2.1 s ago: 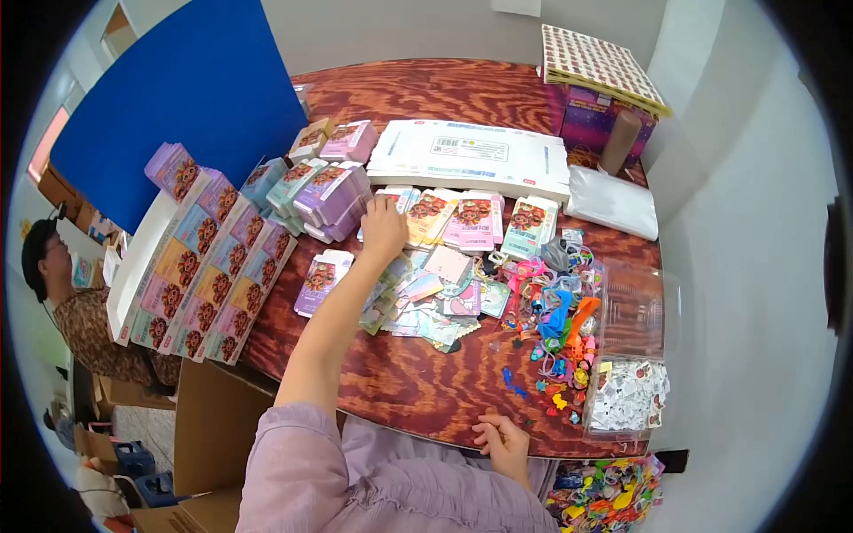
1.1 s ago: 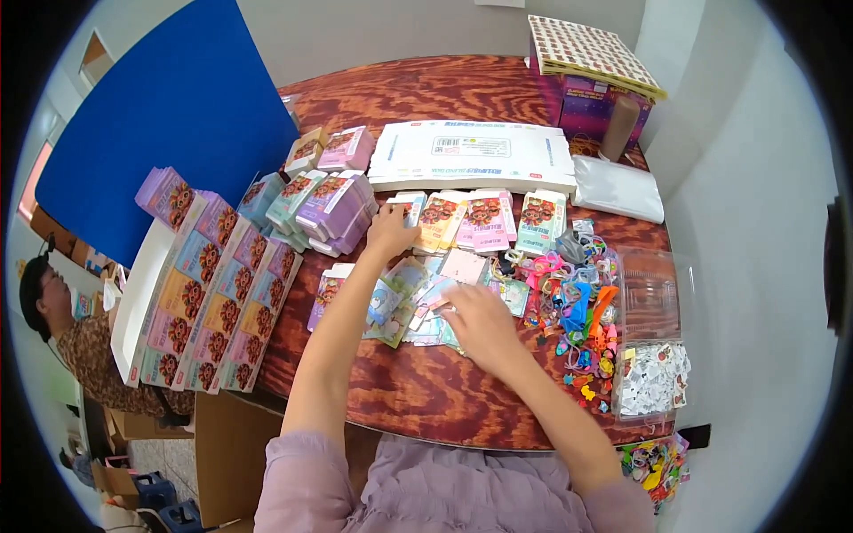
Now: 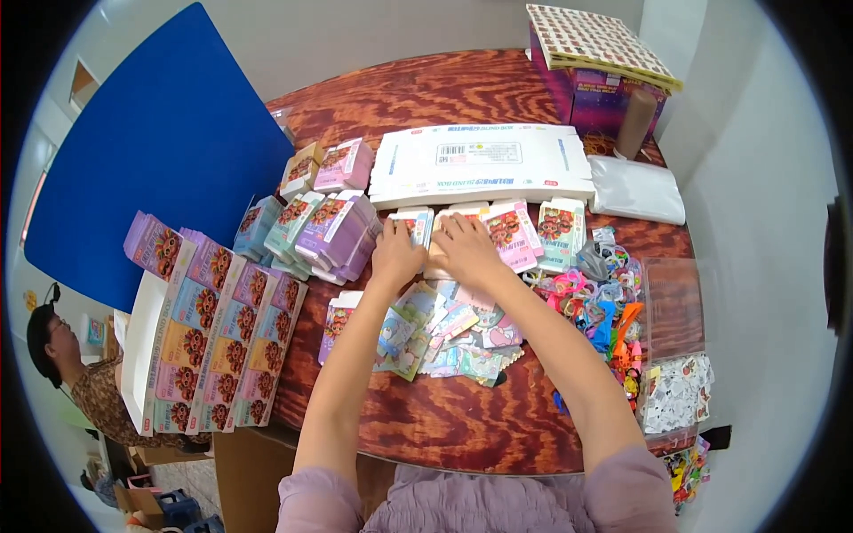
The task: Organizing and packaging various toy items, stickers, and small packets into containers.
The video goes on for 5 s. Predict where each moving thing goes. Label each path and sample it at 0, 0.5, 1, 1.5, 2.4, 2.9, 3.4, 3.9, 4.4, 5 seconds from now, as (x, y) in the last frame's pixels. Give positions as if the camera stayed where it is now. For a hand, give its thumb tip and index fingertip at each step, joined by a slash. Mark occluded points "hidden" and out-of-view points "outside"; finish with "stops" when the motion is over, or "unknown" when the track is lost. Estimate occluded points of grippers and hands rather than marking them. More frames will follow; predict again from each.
stack of flat blue cartons: (413, 227) (415, 226) (404, 226) (401, 233) (386, 243) (395, 254) (382, 263) (364, 279) (398, 402) (377, 405)
flat blue carton: hidden hidden hidden hidden hidden hidden (406, 263) (414, 232) (396, 245) (396, 245)
left hand: (421, 245)/(399, 221) (423, 256)/(403, 207) (408, 256)/(382, 202) (405, 254)/(379, 203) (392, 258)/(364, 211) (395, 272)/(378, 225) (383, 283)/(366, 235) (366, 301)/(348, 252) (402, 441)/(381, 389) (389, 433)/(358, 391)
right hand: (436, 258)/(437, 236) (440, 260)/(438, 236) (435, 262)/(435, 236) (438, 259)/(438, 234) (423, 239)/(426, 218) (399, 256)/(395, 256) (407, 269)/(399, 273) (434, 222)/(439, 208) (395, 389)/(368, 389) unknown

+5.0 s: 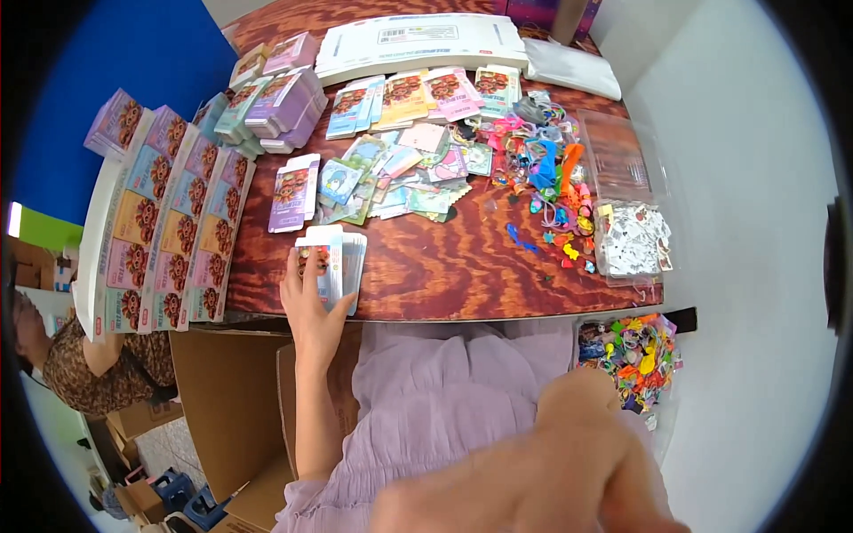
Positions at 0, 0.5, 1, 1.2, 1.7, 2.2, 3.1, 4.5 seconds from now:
blue printed toy box: hidden (367, 260) (364, 297) (342, 308) (375, 299) (449, 309) (428, 328) (353, 288)
left hand: (348, 299)/(312, 250) (398, 300)/(341, 247) (359, 317)/(403, 273) (341, 325)/(374, 282) (380, 310)/(397, 274) (430, 300)/(462, 289) (413, 334)/(394, 302) (391, 302)/(336, 249)
right hand: (736, 513)/outside (380, 250)/(374, 227) (365, 160)/(375, 139) (367, 120)/(380, 96) (391, 208)/(381, 203) (457, 293)/(448, 282) (437, 303)/(425, 287) (383, 268)/(373, 265)

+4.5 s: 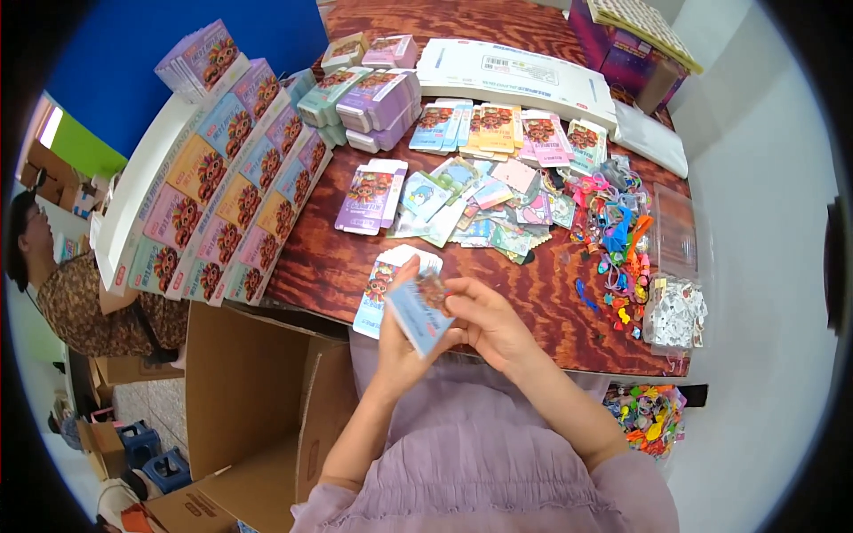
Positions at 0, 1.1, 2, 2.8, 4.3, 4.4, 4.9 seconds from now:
blue printed toy box: (420, 310) (450, 309) (476, 344) (489, 326) (532, 326) (529, 328) (516, 335)
small flat card packet: hidden (533, 245) (503, 343) hidden hidden hidden hidden
left hand: (457, 333)/(413, 266) (469, 343)/(435, 294) (468, 369)/(463, 316) (484, 356)/(482, 304) (520, 354)/(528, 302) (513, 351)/(523, 301) (500, 367)/(518, 308)
right hand: (456, 297)/(443, 291) (560, 265)/(554, 257) (508, 324)/(510, 294) (597, 229)/(601, 228) (596, 263)/(593, 255) (580, 277)/(575, 266) (538, 301)/(533, 293)

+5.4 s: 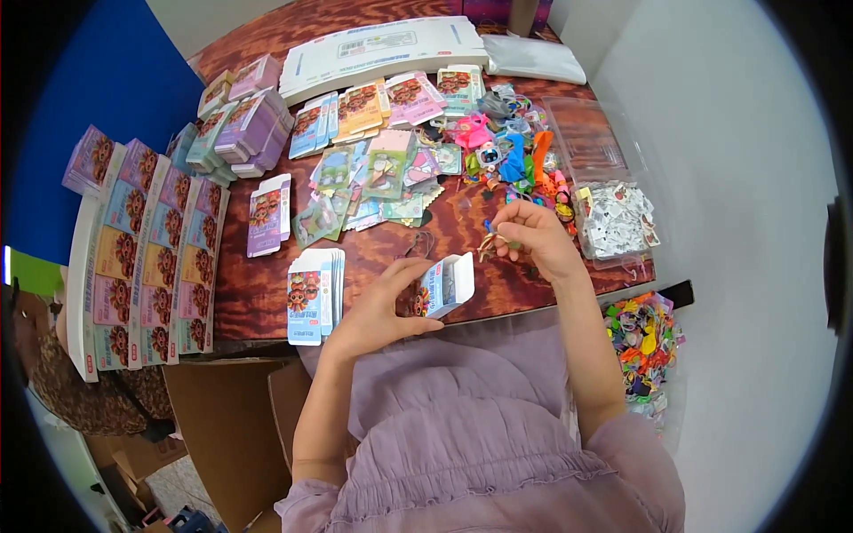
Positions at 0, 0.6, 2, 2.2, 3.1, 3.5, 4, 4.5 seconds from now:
blue printed toy box: (441, 288) (405, 261) (407, 293) (393, 306) (384, 316) (435, 281) (419, 287) (397, 294)
yellow hair tie with green charm: (488, 244) (460, 229) (461, 263) (442, 272) (472, 227) (464, 252) (453, 261) (427, 257)
red string bracelet: hidden hidden hidden hidden (494, 219) (482, 228) (472, 253) (509, 225)
left hand: (437, 330)/(435, 265) (389, 279)/(411, 234) (405, 332)/(405, 272) (405, 351)/(395, 283) (396, 355)/(391, 300) (439, 321)/(441, 249) (411, 327)/(434, 269) (386, 330)/(410, 270)
right hand: (500, 222)/(497, 224) (469, 225)/(462, 215) (477, 295)/(464, 284) (470, 291)/(459, 282) (499, 206)/(497, 201) (482, 234)/(481, 230) (472, 256)/(472, 253) (538, 215)/(533, 207)

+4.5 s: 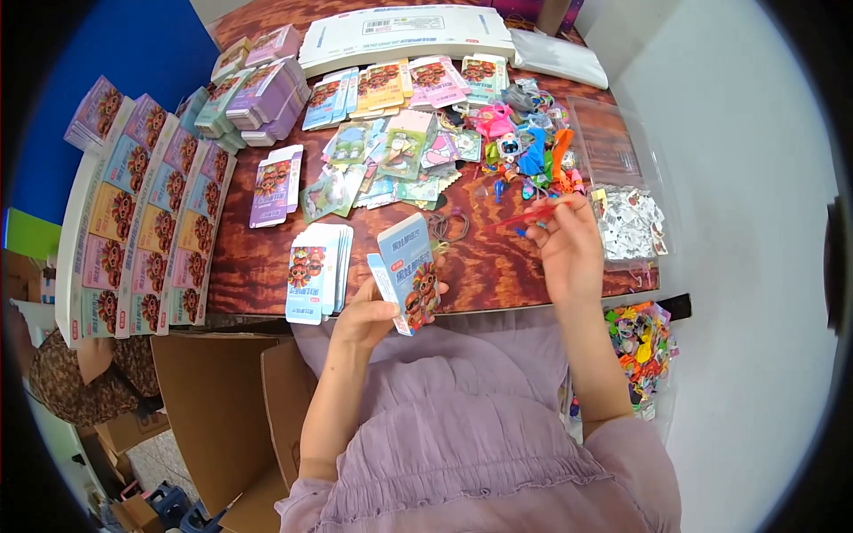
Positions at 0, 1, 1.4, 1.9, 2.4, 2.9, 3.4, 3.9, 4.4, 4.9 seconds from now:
blue printed toy box: (407, 276) (425, 290) (428, 290) (425, 284) (427, 288) (422, 295) (417, 282) (430, 273) (451, 266) (449, 271)
yellow hair tie with green charm: (441, 241) (468, 265) (452, 256) (440, 261) (436, 288) (431, 286) hidden hidden hidden hidden
red string bracelet: (528, 216) (479, 297) (449, 263) hidden hidden hidden hidden hidden hidden hidden
left hand: (394, 312)/(421, 253) (425, 320)/(413, 268) (431, 324)/(410, 273) (436, 314)/(410, 266) (433, 318)/(409, 270) (426, 322)/(405, 269) (430, 314)/(401, 260) (443, 308)/(421, 251) (440, 295)/(429, 240) (430, 292)/(425, 242)
right hand: (558, 209)/(554, 201) (483, 270)/(469, 259) (476, 252)/(471, 245) (442, 286)/(444, 272) (462, 271)/(454, 259) (443, 270)/(441, 262) (431, 308)/(425, 282) (449, 301)/(448, 281) (485, 292)/(489, 280) (486, 294)/(489, 285)

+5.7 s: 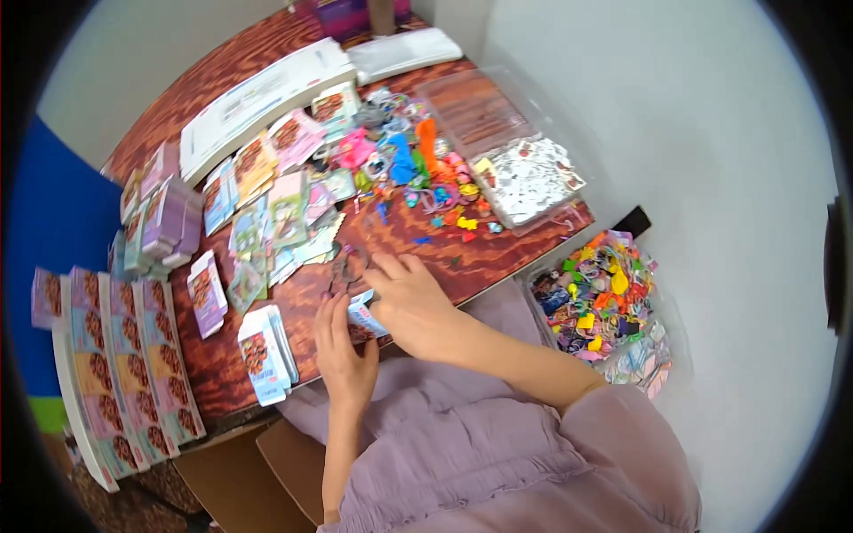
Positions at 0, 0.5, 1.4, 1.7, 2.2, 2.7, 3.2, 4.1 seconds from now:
blue printed toy box: (365, 316) (374, 309) (378, 307) (376, 308) (385, 300) (472, 251) (492, 182) (525, 187)
small white picture sticker: hidden hidden hidden hidden (557, 179) (549, 183) (569, 177) (583, 173)
left hand: (364, 338)/(344, 298) (382, 333)/(349, 289) (386, 333)/(354, 288) (383, 332)/(352, 288) (389, 330)/(355, 287) (470, 296)/(465, 223) (489, 205)/(504, 171) (524, 223)/(504, 172)
right hand: (386, 318)/(384, 307) (558, 193)/(559, 192) (548, 175)/(549, 178) (526, 179)/(537, 179) (549, 168)/(554, 173) (535, 172)/(540, 172) (557, 162)/(560, 165) (576, 158)/(576, 160)

